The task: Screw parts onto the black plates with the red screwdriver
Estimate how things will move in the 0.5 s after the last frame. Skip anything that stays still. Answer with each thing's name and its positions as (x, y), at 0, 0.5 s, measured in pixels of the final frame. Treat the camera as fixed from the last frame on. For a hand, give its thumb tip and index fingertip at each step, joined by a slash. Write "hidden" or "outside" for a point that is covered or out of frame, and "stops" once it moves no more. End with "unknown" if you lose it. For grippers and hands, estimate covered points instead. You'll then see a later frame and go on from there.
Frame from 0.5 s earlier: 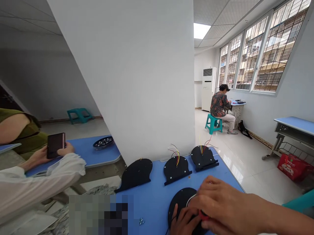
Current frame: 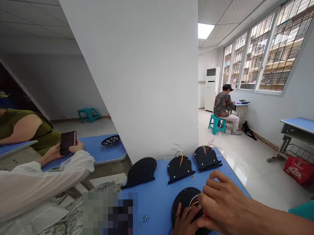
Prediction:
right hand: (196, 221)/(202, 215) (200, 227)/(194, 219)

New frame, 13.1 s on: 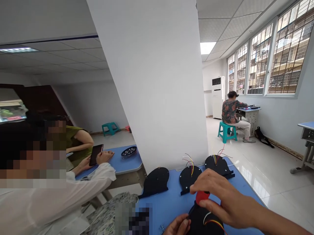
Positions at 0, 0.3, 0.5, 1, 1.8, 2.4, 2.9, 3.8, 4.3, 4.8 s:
red screwdriver: (201, 198) (202, 206) (197, 193) (194, 179) (195, 178) (194, 182) stops
black plate with wires: hidden hidden (207, 219) (208, 214) (208, 216) (207, 217) (208, 218) (208, 217) (208, 214) (207, 211)
right hand: (200, 202)/(189, 195) (198, 209)/(185, 211) (194, 198)/(182, 195) (191, 180)/(182, 175) (187, 177)/(189, 168) (187, 182)/(187, 174) (187, 179)/(186, 174) (189, 177)/(189, 177) (189, 178)/(186, 173) (192, 178)/(185, 178)

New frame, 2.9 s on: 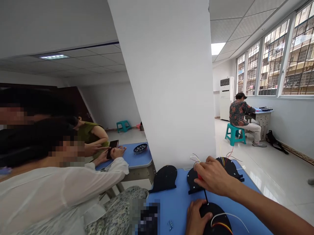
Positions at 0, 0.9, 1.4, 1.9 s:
black plate with wires: (215, 221) (216, 220) (215, 216) (214, 213)

